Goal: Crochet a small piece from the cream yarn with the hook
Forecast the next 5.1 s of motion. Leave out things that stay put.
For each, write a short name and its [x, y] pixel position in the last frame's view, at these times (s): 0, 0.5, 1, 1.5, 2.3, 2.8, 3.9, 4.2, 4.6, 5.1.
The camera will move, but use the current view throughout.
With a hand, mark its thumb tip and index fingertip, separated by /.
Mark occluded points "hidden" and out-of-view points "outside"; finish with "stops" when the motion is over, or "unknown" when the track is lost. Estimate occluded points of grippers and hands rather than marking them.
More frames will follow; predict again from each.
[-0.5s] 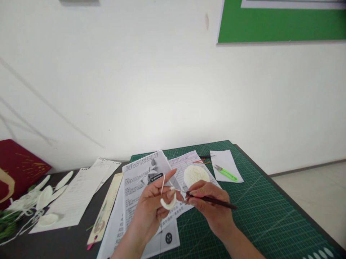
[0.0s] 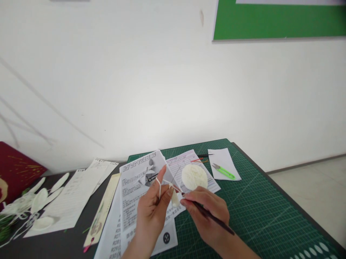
dark-handled crochet hook: [201, 209] [203, 196] [201, 196] [190, 210] [195, 190] [196, 192] [203, 194] [205, 198] [206, 200] [205, 196]
small cream crocheted piece: [175, 198] [176, 198] [178, 201] [168, 203] [172, 203] [167, 210] [155, 214] stops
left hand: [174, 188]/[164, 166] [175, 188]/[166, 170] [176, 190]/[165, 170] [172, 188]/[162, 168] [172, 191]/[164, 167] [171, 193]/[167, 168] [167, 197]/[167, 171] [168, 199]/[168, 173] [167, 199]/[171, 176] [169, 205]/[171, 176]
right hand: [183, 204]/[181, 202] [185, 191]/[187, 194] [184, 191]/[183, 192] [184, 211]/[175, 202] [191, 193]/[188, 185] [194, 195]/[191, 190] [200, 197]/[198, 196] [200, 200]/[195, 201] [202, 203]/[196, 203] [202, 198]/[198, 196]

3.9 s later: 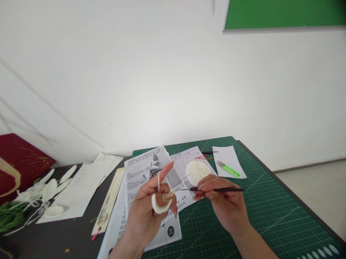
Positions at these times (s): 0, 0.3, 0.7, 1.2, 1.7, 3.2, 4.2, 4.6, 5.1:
dark-handled crochet hook: [210, 189] [213, 193] [215, 195] [213, 191] [216, 200] [202, 185] [205, 191] [201, 205] [199, 212]
small cream crocheted piece: [161, 207] [160, 208] [159, 206] [160, 208] [160, 207] [178, 202] [179, 195] [181, 197] [179, 203]
left hand: [174, 191]/[173, 165] [174, 193]/[174, 167] [173, 192]/[177, 170] [175, 199]/[176, 170] [174, 196]/[179, 171] [175, 188]/[157, 162] [176, 182]/[158, 163] [178, 182]/[160, 164] [179, 183]/[166, 162]
right hand: [207, 192]/[205, 191] [207, 196]/[203, 195] [209, 198]/[204, 198] [209, 194]/[206, 191] [210, 203]/[206, 205] [201, 183]/[196, 183] [196, 189]/[192, 188] [190, 205]/[185, 198] [191, 209]/[185, 197]

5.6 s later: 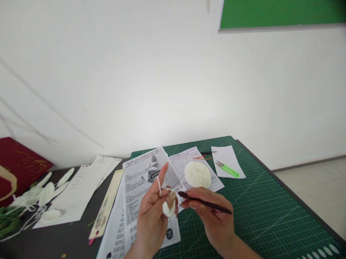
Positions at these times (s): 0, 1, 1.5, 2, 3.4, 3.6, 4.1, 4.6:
dark-handled crochet hook: [201, 202] [203, 195] [210, 209] [210, 197] [211, 197] [209, 194] [204, 190] [201, 189]
small cream crocheted piece: [169, 209] [160, 217] [154, 215] [158, 219] [170, 222] [174, 219] [180, 216] [181, 215]
left hand: [174, 191]/[167, 166] [171, 195]/[162, 166] [168, 200]/[173, 173] [172, 209]/[176, 173] [177, 199]/[168, 166] [175, 197]/[160, 166] [176, 205]/[157, 171] [176, 205]/[160, 176]
right hand: [189, 203]/[190, 197] [202, 199]/[200, 193] [204, 210]/[200, 213] [208, 200]/[204, 194] [206, 200]/[205, 195] [205, 194]/[202, 189] [202, 186]/[198, 188] [201, 183]/[197, 188]

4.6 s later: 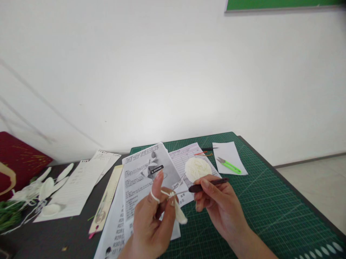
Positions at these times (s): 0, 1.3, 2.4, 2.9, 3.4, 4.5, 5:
dark-handled crochet hook: [202, 186] [203, 186] [189, 191] [192, 193] [193, 199] [206, 200] [206, 203]
small cream crocheted piece: [180, 214] [172, 213] [177, 220] [184, 235] [195, 251] [181, 211] [187, 207]
left hand: [175, 203]/[159, 173] [173, 190]/[160, 162] [185, 198]/[174, 164] [181, 206]/[168, 171] [192, 223]/[178, 185] [178, 190]/[162, 162] [178, 187]/[159, 164]
right hand: [202, 181]/[198, 185] [203, 187]/[199, 183] [191, 187]/[186, 186] [195, 184]/[191, 188] [194, 189]/[193, 196] [193, 205]/[197, 199] [192, 199]/[194, 195]

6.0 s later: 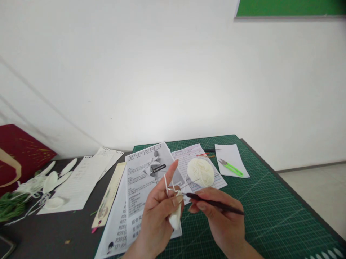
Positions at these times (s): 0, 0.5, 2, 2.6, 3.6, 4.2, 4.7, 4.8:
dark-handled crochet hook: [210, 202] [213, 200] [222, 211] [219, 199] [222, 201] [227, 222] [220, 201] [220, 199]
small cream crocheted piece: [175, 217] [170, 219] [163, 224] [164, 222] [165, 220] [180, 215] [181, 219] [179, 218]
left hand: [181, 195]/[174, 162] [179, 197]/[176, 163] [177, 205]/[180, 167] [178, 207]/[184, 169] [178, 212]/[190, 173] [181, 190]/[175, 162] [181, 193]/[173, 163] [182, 194]/[175, 163]
right hand: [198, 205]/[203, 197] [206, 205]/[208, 197] [212, 215]/[213, 211] [217, 204]/[217, 199] [218, 205]/[218, 200] [210, 217]/[205, 216] [207, 202]/[210, 196] [208, 199]/[211, 195]

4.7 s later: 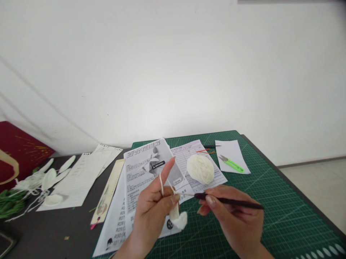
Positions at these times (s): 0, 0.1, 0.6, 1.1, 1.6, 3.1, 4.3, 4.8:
dark-handled crochet hook: [220, 200] [219, 198] [220, 199] [224, 207] [222, 200] [224, 202] [214, 186] [209, 181]
small cream crocheted piece: [178, 218] [176, 217] [172, 218] [168, 218] [168, 221] [165, 218] [180, 210] [182, 209]
left hand: [178, 191]/[171, 160] [179, 192]/[172, 160] [179, 199]/[177, 162] [177, 206]/[182, 165] [178, 207]/[184, 166] [177, 208]/[186, 168] [180, 189]/[168, 157] [181, 189]/[165, 155]
right hand: [206, 201]/[208, 195] [207, 197]/[209, 194] [212, 201]/[213, 196] [214, 209]/[213, 209] [215, 203]/[216, 197] [217, 208]/[214, 206] [208, 185]/[207, 183] [206, 180]/[204, 179]

